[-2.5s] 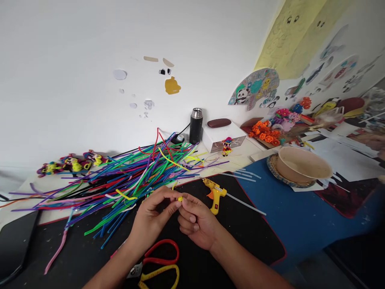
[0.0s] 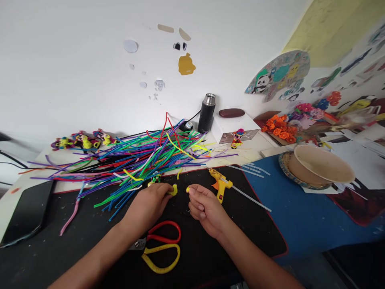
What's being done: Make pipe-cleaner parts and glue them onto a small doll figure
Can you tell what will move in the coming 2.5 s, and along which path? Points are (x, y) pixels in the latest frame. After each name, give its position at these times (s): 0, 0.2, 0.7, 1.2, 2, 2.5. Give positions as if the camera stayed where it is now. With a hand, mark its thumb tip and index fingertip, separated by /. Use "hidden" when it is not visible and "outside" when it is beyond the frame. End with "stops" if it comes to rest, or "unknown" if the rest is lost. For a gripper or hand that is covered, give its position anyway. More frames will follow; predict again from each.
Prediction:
curved yellow pipe-cleaner coil: (174, 191) (175, 194) (176, 198) (177, 199) (183, 205) (184, 207)
left hand: (169, 195)/(173, 193) (170, 196)/(173, 195) (171, 199)/(177, 197) (176, 201)/(180, 197) (184, 206)/(183, 202) (187, 208)/(185, 203)
right hand: (190, 189)/(189, 192) (189, 189)/(188, 191) (183, 190)/(185, 192) (180, 189)/(183, 191) (182, 187)/(184, 190) (183, 187)/(184, 191)

